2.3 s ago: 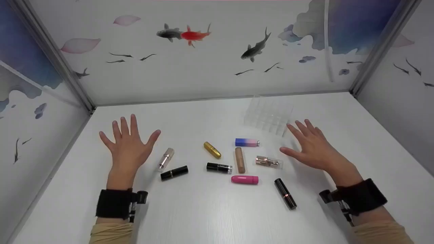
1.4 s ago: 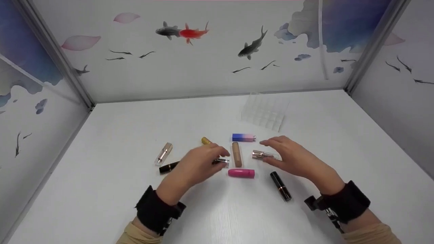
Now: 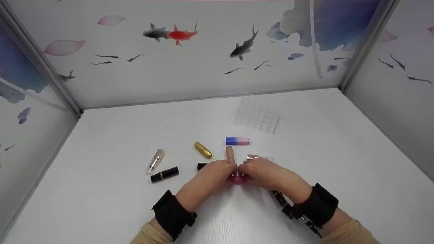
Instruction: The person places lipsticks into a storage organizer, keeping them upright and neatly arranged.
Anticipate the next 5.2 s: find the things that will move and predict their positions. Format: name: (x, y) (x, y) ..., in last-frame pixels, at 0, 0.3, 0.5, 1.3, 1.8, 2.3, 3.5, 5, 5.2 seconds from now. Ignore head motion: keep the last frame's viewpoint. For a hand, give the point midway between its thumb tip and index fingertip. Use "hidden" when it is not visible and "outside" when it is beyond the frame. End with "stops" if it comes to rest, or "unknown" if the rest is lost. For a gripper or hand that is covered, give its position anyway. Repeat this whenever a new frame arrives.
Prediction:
hot pink lipstick: (237, 180) (237, 180) (236, 173) (248, 130) (264, 118) (273, 114) (277, 116) (273, 122) (273, 123)
left hand: (236, 175) (236, 176) (237, 171) (252, 126) (265, 114) (271, 114) (276, 124) (274, 129) (275, 129)
right hand: (247, 180) (247, 179) (247, 174) (250, 135) (266, 116) (277, 110) (280, 114) (278, 120) (278, 120)

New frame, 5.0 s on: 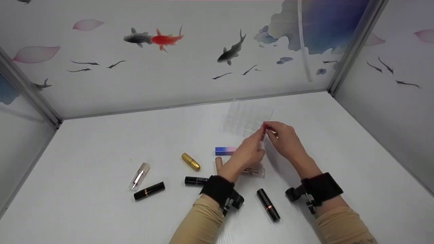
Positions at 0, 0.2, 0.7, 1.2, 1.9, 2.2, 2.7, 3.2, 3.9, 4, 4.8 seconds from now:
black lipstick with copper band: (268, 205) (268, 205) (268, 205) (268, 205) (269, 206) (266, 195) (257, 165) (254, 150) (253, 129) (253, 130) (254, 119)
left hand: (265, 137) (266, 137) (270, 148) (271, 189) (266, 198) (263, 190) (255, 165) (254, 148) (255, 125) (255, 124) (255, 117)
right hand: (268, 128) (268, 128) (273, 128) (273, 141) (273, 172) (273, 174) (264, 168) (261, 156) (255, 134) (255, 133) (259, 114)

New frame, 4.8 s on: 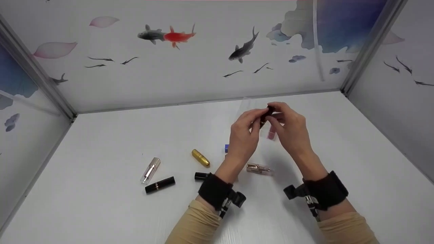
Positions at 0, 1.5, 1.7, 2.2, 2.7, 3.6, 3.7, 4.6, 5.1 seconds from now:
black lipstick with copper band: (266, 117) (267, 122) (267, 123) stops
rose-gold lipstick with clear cap: (260, 169) (260, 169) (260, 169) (260, 169) (260, 169) (260, 168) (260, 168) (259, 152) (255, 135)
left hand: (267, 115) (266, 129) (267, 130) (267, 131) (263, 136) (256, 166) (256, 167) (259, 155) (258, 140)
right hand: (270, 112) (273, 118) (273, 119) (272, 122) (274, 125) (269, 172) (269, 172) (267, 155) (263, 131)

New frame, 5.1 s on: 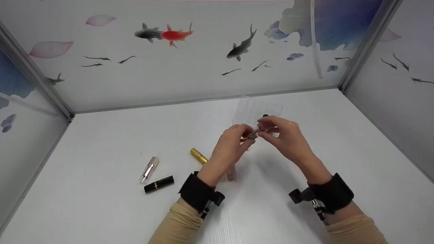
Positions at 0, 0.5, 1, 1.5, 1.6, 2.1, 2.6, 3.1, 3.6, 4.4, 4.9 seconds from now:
rose-gold lipstick with clear cap: (254, 134) (251, 129) (252, 123) (251, 123) (251, 123) (252, 123) (255, 118) (258, 113) (259, 117) (258, 120) (258, 124)
left hand: (256, 138) (255, 131) (247, 118) (249, 117) (250, 118) (252, 118) (256, 115) (258, 113) (258, 119) (259, 125) (260, 128)
right hand: (261, 130) (261, 125) (263, 127) (256, 127) (256, 126) (255, 122) (260, 114) (263, 108) (263, 112) (263, 115) (262, 119)

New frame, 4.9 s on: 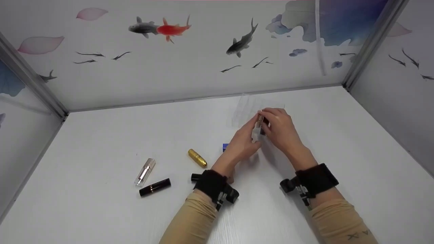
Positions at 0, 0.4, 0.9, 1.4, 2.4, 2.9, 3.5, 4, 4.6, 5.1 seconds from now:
tan lipstick: (228, 173) (228, 173) (228, 173) (228, 173) (231, 171) (232, 160) (234, 155) (232, 151) (233, 140) (241, 131)
left hand: (261, 128) (260, 128) (246, 128) (227, 157) (231, 167) (230, 166) (239, 154) (240, 150) (235, 141) (246, 132)
right hand: (263, 118) (261, 122) (258, 123) (237, 150) (234, 160) (235, 155) (240, 152) (241, 149) (246, 134) (246, 125)

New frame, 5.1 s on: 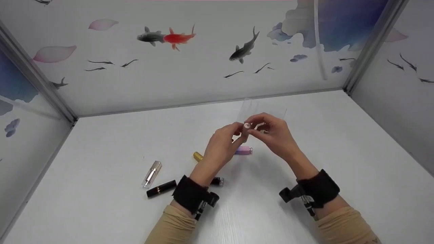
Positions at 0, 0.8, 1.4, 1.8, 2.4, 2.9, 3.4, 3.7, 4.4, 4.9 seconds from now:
tan lipstick: (245, 132) (251, 121) (254, 118) (254, 119) stops
left hand: (249, 135) (257, 117) (258, 115) (258, 118) (257, 121) (256, 125) (256, 127) (256, 127) (250, 135) (243, 148)
right hand: (250, 128) (260, 114) (260, 111) (260, 113) (260, 115) (260, 117) (259, 119) (259, 119) (254, 122) (250, 146)

